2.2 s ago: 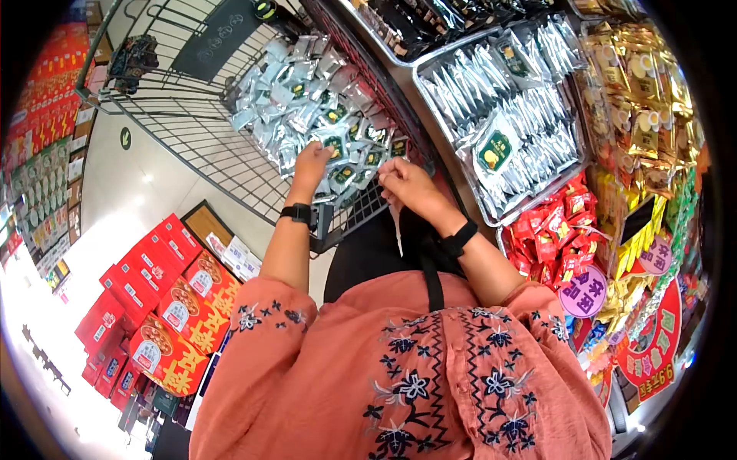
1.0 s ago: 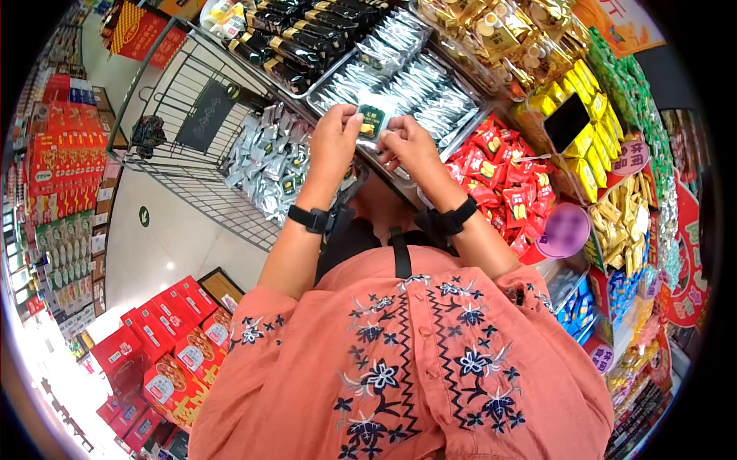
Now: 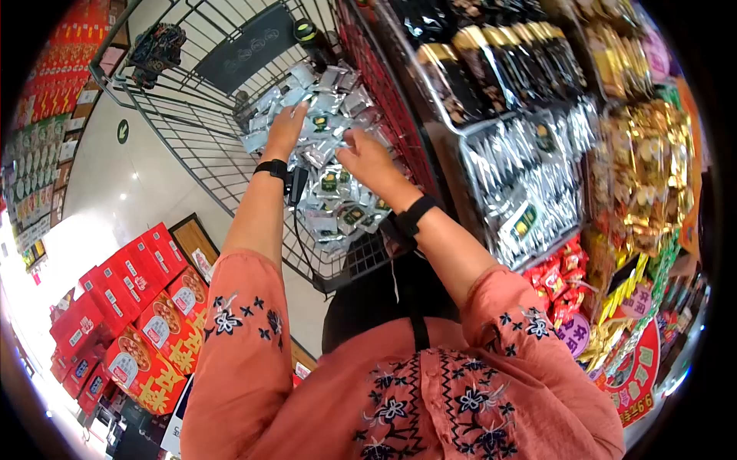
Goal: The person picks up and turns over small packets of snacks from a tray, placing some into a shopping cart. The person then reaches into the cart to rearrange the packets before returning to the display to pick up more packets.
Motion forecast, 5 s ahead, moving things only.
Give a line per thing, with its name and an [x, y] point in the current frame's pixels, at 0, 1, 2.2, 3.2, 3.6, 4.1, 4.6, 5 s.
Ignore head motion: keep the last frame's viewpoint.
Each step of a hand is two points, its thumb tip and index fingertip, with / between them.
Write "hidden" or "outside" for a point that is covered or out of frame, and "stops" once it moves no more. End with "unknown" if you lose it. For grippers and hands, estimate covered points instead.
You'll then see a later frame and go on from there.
left hand: [306, 103]/[297, 109] [307, 71]/[288, 77] [317, 91]/[307, 98] [350, 204]/[338, 198] [280, 99]/[265, 90] [285, 102]/[270, 98] [284, 109]/[269, 110] [292, 119]/[277, 122]
right hand: [339, 151]/[346, 138] [338, 95]/[352, 78] [340, 115]/[351, 99] [380, 206]/[384, 182] [359, 164]/[364, 155] [355, 155]/[358, 151] stops

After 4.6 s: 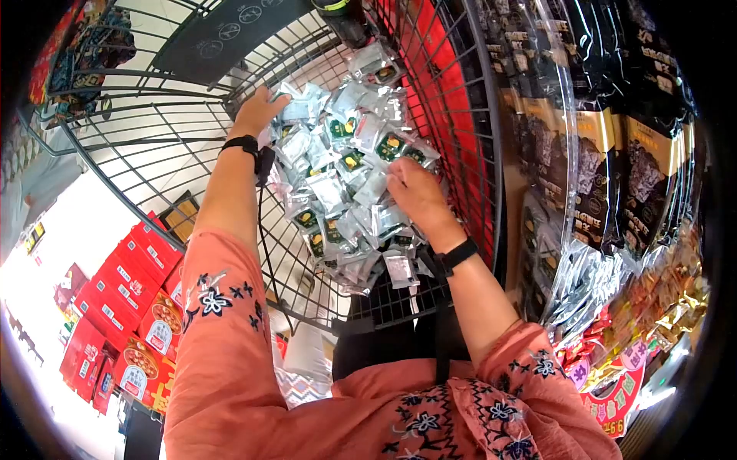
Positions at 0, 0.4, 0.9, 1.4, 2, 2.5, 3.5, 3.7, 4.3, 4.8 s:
heap of silver snack packets: [346, 175] [345, 177] [352, 183] [357, 175] [369, 182] [374, 192] stops
left hand: [290, 98]/[269, 96] [302, 117]/[280, 112] [327, 136]/[308, 137] [373, 208]/[358, 207] [378, 100]/[357, 74] [402, 67]/[365, 44] [383, 58]/[377, 45] [384, 100]/[387, 82] [380, 42]/[378, 24] [374, 74]/[368, 79]
right hand: [392, 177]/[395, 172] [393, 178]/[396, 174] [400, 182]/[402, 175] [398, 189]/[398, 186] [422, 204]/[425, 205] [425, 211]/[426, 212] [423, 213]/[423, 212] [437, 208]/[435, 205] [443, 218]/[444, 207] [440, 223]/[441, 213]

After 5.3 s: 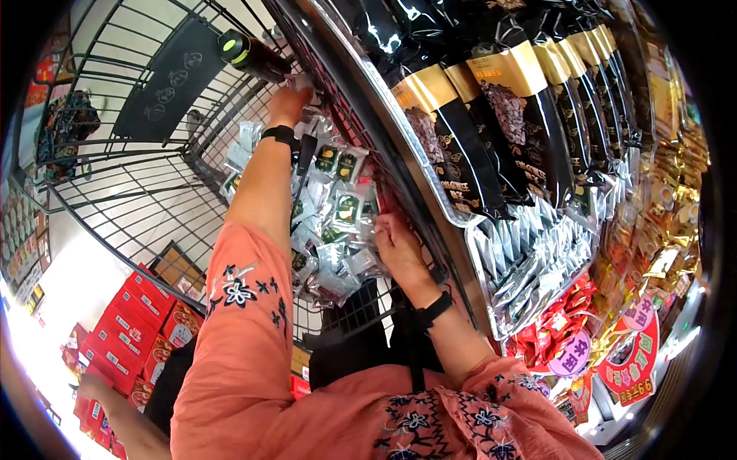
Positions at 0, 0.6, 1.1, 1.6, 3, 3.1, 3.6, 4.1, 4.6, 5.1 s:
silver snack packet with green label: hidden [541, 303] [541, 303] [541, 303] [541, 303] [541, 303] [541, 303] [547, 295] [552, 307] [567, 301]
small stack of silver snack packets: hidden [529, 310] [529, 310] [529, 310] [529, 310] [529, 310] [537, 308] [544, 306] [551, 304] [571, 297]
silver snack packet with green label: hidden hidden [357, 265] [411, 382] [527, 395] [536, 384] [548, 322] [544, 309] [550, 319] [558, 315]
left hand: [310, 93]/[297, 96] [336, 214]/[318, 202] [354, 277]/[341, 255] [403, 398]/[402, 375] [532, 397]/[528, 378] [534, 393]/[531, 373] [537, 336]/[521, 322] [551, 327]/[513, 287] [554, 337]/[545, 291] [540, 325]/[585, 305]
right hand: [378, 230]/[381, 221] [387, 273]/[388, 261] [447, 367]/[444, 351] [493, 414]/[485, 402] [542, 397]/[535, 384] [547, 387]/[540, 377] [577, 313]/[568, 297] [558, 319]/[541, 305] [555, 319]/[547, 314] [571, 317]/[579, 283]

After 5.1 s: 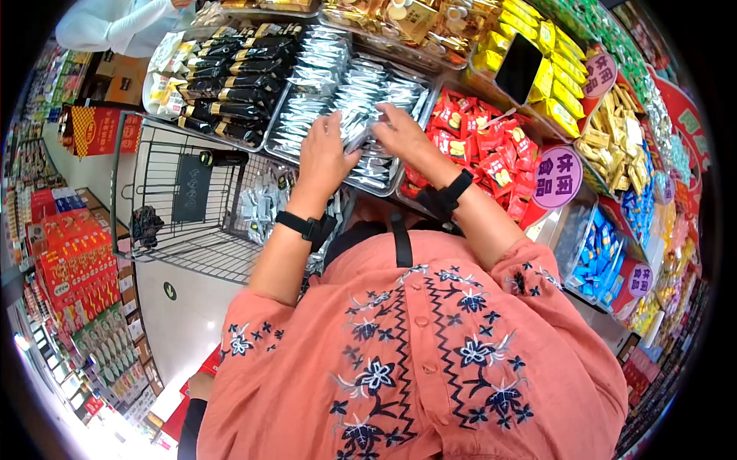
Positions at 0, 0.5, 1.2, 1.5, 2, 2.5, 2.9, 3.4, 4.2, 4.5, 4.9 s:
silver snack packet with green label: [354, 124] [348, 128] [312, 101] hidden hidden hidden hidden hidden hidden hidden hidden
small stack of silver snack packets: [352, 120] [347, 124] [312, 97] hidden hidden hidden hidden hidden hidden hidden hidden
silver snack packet with green label: [357, 136] [352, 138] [310, 110] [308, 104] [308, 106] hidden hidden hidden hidden hidden hidden
left hand: [356, 152]/[338, 113] [355, 158]/[326, 121] [296, 129]/[300, 89] [290, 117]/[292, 79] [286, 114]/[292, 86] [305, 124]/[280, 102] [308, 124]/[281, 99] [313, 123]/[287, 101] [314, 150]/[282, 129] [295, 147]/[268, 139] [278, 133]/[268, 137]
right hand: [373, 127]/[378, 108] [361, 126]/[368, 109] [317, 115]/[324, 99] [311, 116]/[327, 97] [308, 118]/[322, 97] [314, 120]/[328, 105] [316, 123]/[329, 109] [341, 133]/[347, 114] [372, 155]/[372, 137] [366, 160]/[365, 146] [320, 136]/[319, 132]

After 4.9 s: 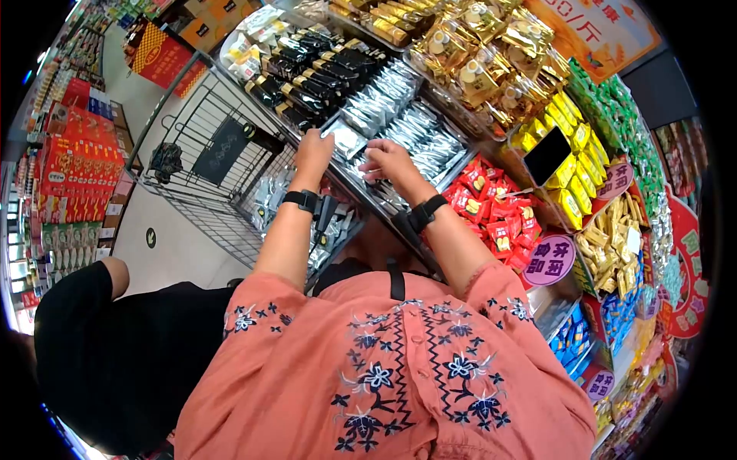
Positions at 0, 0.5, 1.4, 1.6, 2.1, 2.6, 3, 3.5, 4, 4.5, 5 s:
silver snack packet with green label: hidden hidden hidden hidden hidden hidden hidden hidden [297, 234] [300, 220] [382, 208]
left hand: [330, 133]/[319, 134] [344, 119]/[333, 113] [354, 129]/[344, 105] [353, 130]/[342, 105] [342, 141]/[328, 116] [283, 162]/[274, 155] [277, 221]/[275, 222] [303, 228]/[298, 229] [293, 235]/[291, 237] [280, 215]/[290, 217] [337, 204]/[347, 202]
right hand: [367, 150]/[366, 147] [360, 138]/[361, 136] [363, 134]/[365, 133] [363, 138]/[368, 135] [367, 150]/[369, 146] [341, 163]/[337, 165] [317, 212]/[319, 215] [319, 213]/[321, 218] [325, 219]/[326, 221] [324, 236]/[308, 206] [401, 197]/[381, 207]

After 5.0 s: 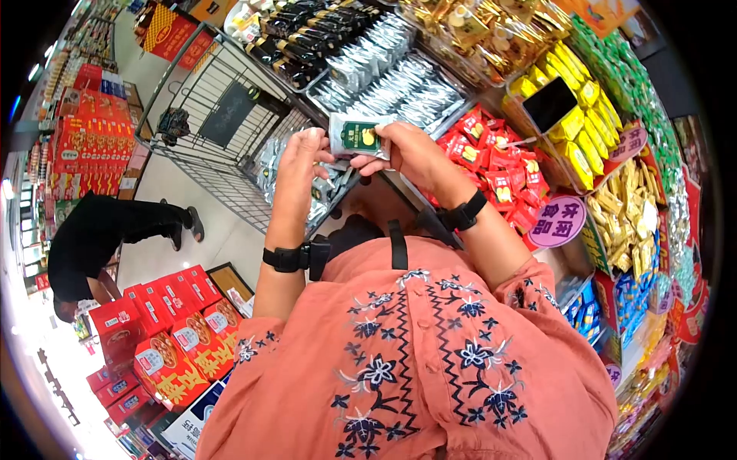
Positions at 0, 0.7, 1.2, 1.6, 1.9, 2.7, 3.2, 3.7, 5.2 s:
silver snack packet with green label: [359, 137] [365, 158] [347, 112] [332, 88] [334, 80] [339, 81] hidden hidden hidden
left hand: [311, 131]/[325, 134] [347, 145]/[348, 141] [338, 128]/[337, 124] [316, 87]/[319, 73] [319, 77]/[320, 59] [341, 83]/[325, 65] [334, 88]/[317, 73] [288, 142]/[286, 144] [279, 146]/[286, 144]
right hand: [378, 125]/[359, 137] [376, 149]/[368, 147] [360, 117]/[361, 111] [354, 98]/[352, 95] [351, 90]/[350, 87] [351, 87]/[356, 92] [357, 92]/[363, 94] [341, 104]/[345, 110] [314, 135]/[314, 140]

